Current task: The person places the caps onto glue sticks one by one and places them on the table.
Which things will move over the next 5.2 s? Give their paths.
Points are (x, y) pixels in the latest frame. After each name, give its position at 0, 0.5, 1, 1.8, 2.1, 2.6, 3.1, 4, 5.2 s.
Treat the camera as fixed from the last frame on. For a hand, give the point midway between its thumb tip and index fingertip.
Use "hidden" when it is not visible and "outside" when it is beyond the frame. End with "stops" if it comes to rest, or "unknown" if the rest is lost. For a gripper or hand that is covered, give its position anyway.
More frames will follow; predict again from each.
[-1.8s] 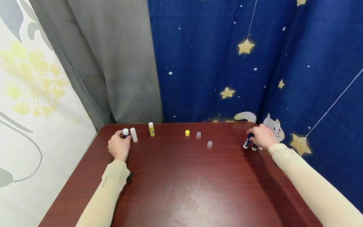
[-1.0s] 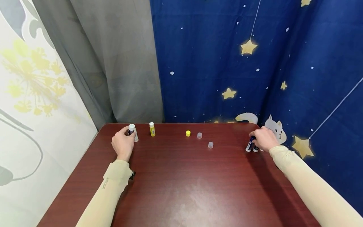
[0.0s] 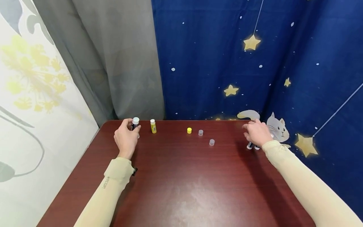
dark glue stick with white top: (135, 124) (138, 123) (141, 123) (144, 124) (146, 124) (150, 126) (153, 128) (162, 132) (162, 132)
clear plastic cap: (212, 143) (212, 143) (212, 143) (212, 143) (212, 143) (212, 143) (212, 142) (207, 141) (199, 136)
left hand: (133, 123) (136, 122) (140, 121) (144, 122) (145, 122) (149, 124) (153, 126) (162, 130) (162, 130)
right hand: (241, 131) (232, 131) (222, 132) (214, 136) (212, 138) (208, 141) (207, 142) (204, 142) (196, 136)

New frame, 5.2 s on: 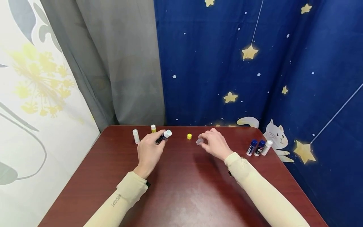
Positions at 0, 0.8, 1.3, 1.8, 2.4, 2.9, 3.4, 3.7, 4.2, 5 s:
dark glue stick with white top: (163, 137) (163, 137) (165, 138) (166, 138) (169, 139) (170, 140) (172, 141) (173, 142) (175, 144) (176, 143)
clear plastic cap: (200, 141) (196, 134) (196, 132) (193, 131) (190, 132) (187, 134) (185, 136) (184, 138) stops
left hand: (163, 135) (163, 136) (165, 136) (165, 136) (168, 137) (169, 138) (171, 140) (172, 141) (173, 142) (175, 142)
right hand: (196, 142) (192, 135) (193, 132) (190, 131) (188, 132) (184, 135) (182, 137) (181, 138) stops

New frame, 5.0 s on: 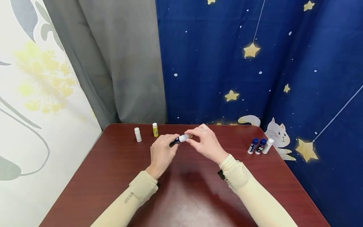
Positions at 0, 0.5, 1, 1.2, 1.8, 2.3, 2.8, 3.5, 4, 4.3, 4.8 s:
dark glue stick with white top: (178, 141) (178, 142) (180, 143) (179, 143) (179, 145) (180, 148) (183, 145) (186, 141) (193, 138) (198, 136) (206, 136)
clear plastic cap: (185, 137) (184, 139) (185, 140) (185, 141) (184, 143) (184, 146) (188, 142) (194, 136) (201, 133) (205, 132) (212, 132)
left hand: (176, 139) (177, 140) (178, 141) (178, 142) (177, 144) (177, 146) (182, 145) (179, 142) (175, 141) (171, 138) (159, 130)
right hand: (182, 138) (182, 139) (182, 141) (182, 141) (181, 144) (181, 147) (184, 143) (191, 136) (197, 134) (201, 133) (209, 133)

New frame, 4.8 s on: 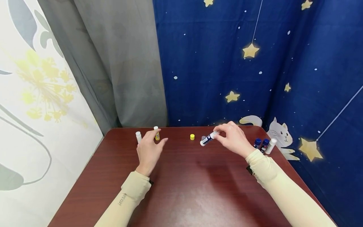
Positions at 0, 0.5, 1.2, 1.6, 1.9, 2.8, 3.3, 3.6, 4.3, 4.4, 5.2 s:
dark glue stick with white top: (208, 139) (215, 138) (227, 135) (231, 135) (233, 136) (240, 141) (244, 142) (245, 143) (246, 145) stops
clear plastic cap: (214, 134) (222, 134) (233, 131) (237, 131) (239, 132) (245, 136) (249, 138) (250, 139) (251, 141) stops
left hand: (161, 134) (151, 129) (142, 128) (138, 129) (136, 130) (135, 135) (137, 137) (137, 139) (136, 137) (136, 137) (134, 134)
right hand: (211, 135) (218, 134) (229, 132) (233, 131) (235, 132) (241, 136) (246, 137) (247, 138) (248, 140) stops

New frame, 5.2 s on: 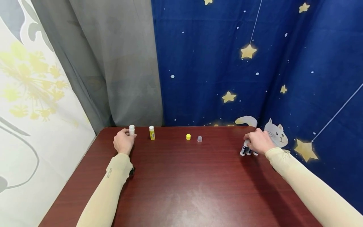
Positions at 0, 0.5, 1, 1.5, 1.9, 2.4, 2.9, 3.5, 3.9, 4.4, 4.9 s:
white glue stick: (132, 131) (132, 129) (132, 126) (138, 124) (140, 124) (145, 125) (147, 131) (151, 131) (151, 133) (152, 133) (154, 133)
left hand: (129, 133) (130, 131) (129, 128) (135, 125) (137, 125) (142, 125) (145, 131) (148, 132) (148, 133) (150, 133) (151, 134)
right hand: (244, 142) (242, 139) (235, 136) (223, 135) (217, 135) (208, 135) (201, 138) (196, 137) (197, 140) (198, 138) (195, 134)

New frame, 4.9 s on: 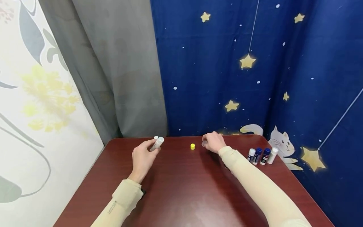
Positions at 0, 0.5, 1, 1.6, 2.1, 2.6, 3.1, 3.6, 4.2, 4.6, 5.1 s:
white glue stick: (157, 144) (158, 144) (159, 144) (160, 144) (162, 144) (166, 145) (172, 146) (176, 147) (177, 151) stops
clear plastic cap: (204, 143) (204, 139) (203, 136) (200, 135) (199, 136) (196, 138) (194, 140) (191, 143) (189, 146) (187, 146) (187, 148)
left hand: (155, 145) (156, 145) (157, 144) (157, 145) (158, 145) (162, 145) (168, 147) (171, 148) (173, 151) stops
right hand: (199, 143) (200, 139) (201, 135) (197, 135) (195, 136) (194, 138) (191, 140) (188, 143) (186, 146) (184, 147) (183, 149)

